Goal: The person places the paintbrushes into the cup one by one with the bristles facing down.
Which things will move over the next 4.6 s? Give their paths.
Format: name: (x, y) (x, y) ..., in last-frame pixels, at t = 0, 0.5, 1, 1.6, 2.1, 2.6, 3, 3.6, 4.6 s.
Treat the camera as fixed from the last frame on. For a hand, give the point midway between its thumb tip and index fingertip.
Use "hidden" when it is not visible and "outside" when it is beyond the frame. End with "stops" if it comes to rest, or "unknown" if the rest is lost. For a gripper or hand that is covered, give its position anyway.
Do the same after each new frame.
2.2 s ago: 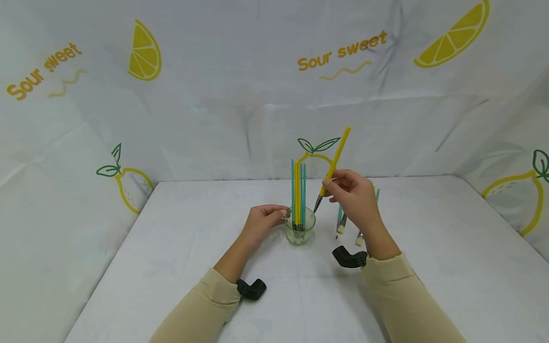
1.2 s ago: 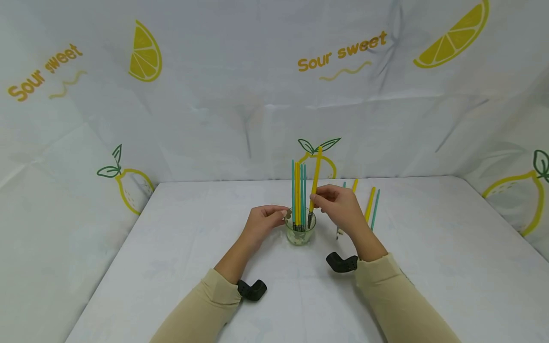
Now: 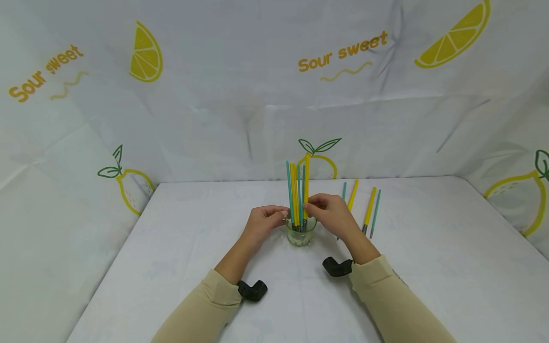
yellow paintbrush: (351, 204) (351, 204) (351, 204) (351, 204) (346, 207) (348, 208) (348, 202) (338, 192) (327, 173)
right hand: (310, 205) (311, 204) (334, 193) (357, 205) (357, 215) (358, 216) (357, 210) (345, 197) (329, 186)

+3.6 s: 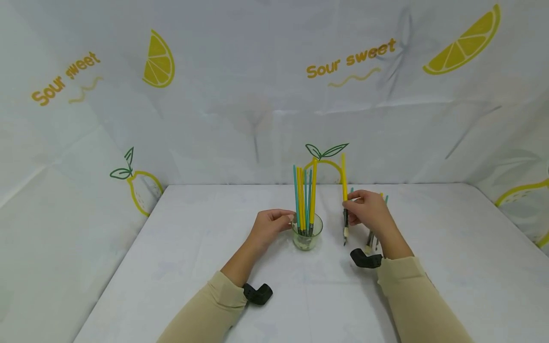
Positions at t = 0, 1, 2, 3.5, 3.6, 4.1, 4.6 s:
yellow paintbrush: (345, 196) (334, 177) (318, 199) stops
right hand: (352, 202) (336, 191) (324, 211) (320, 215) (320, 215) (347, 200) (357, 214)

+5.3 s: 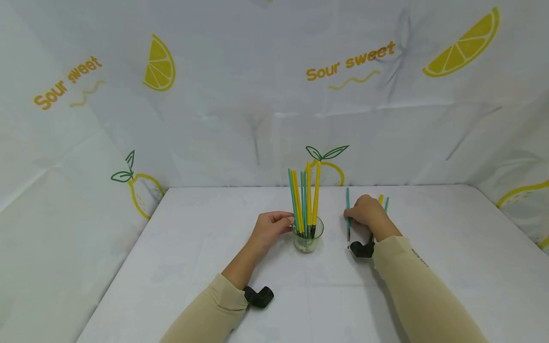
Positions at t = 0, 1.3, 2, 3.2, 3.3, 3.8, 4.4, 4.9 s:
thin teal paintbrush: (348, 217) (345, 187) (327, 188) (319, 204) stops
right hand: (357, 218) (352, 187) (333, 190) (326, 208) (326, 208) (327, 205) (380, 200) (386, 218)

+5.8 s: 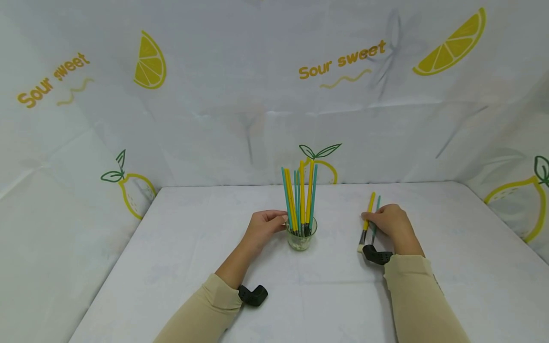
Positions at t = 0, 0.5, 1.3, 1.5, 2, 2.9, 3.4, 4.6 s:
yellow paintbrush: (366, 222) (365, 222) (362, 216) (359, 197) (352, 178) (300, 202) stops
right hand: (377, 220) (377, 222) (370, 214) (365, 198) (359, 177) (308, 208) stops

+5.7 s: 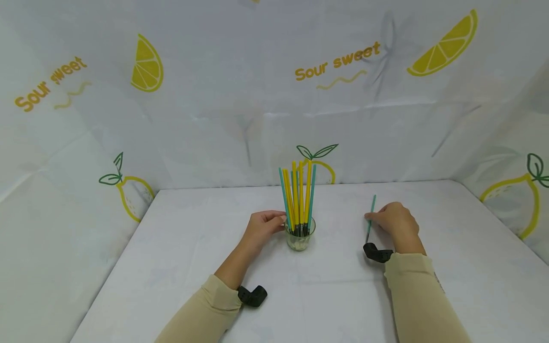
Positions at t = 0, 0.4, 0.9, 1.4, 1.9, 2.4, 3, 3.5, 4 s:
thin teal paintbrush: (370, 222) (368, 222) (366, 212) (355, 188) (347, 178) (346, 179) (326, 184) (304, 203) (302, 205)
right hand: (381, 221) (379, 222) (374, 215) (363, 187) (354, 179) (354, 179) (332, 186) (312, 206) (310, 210)

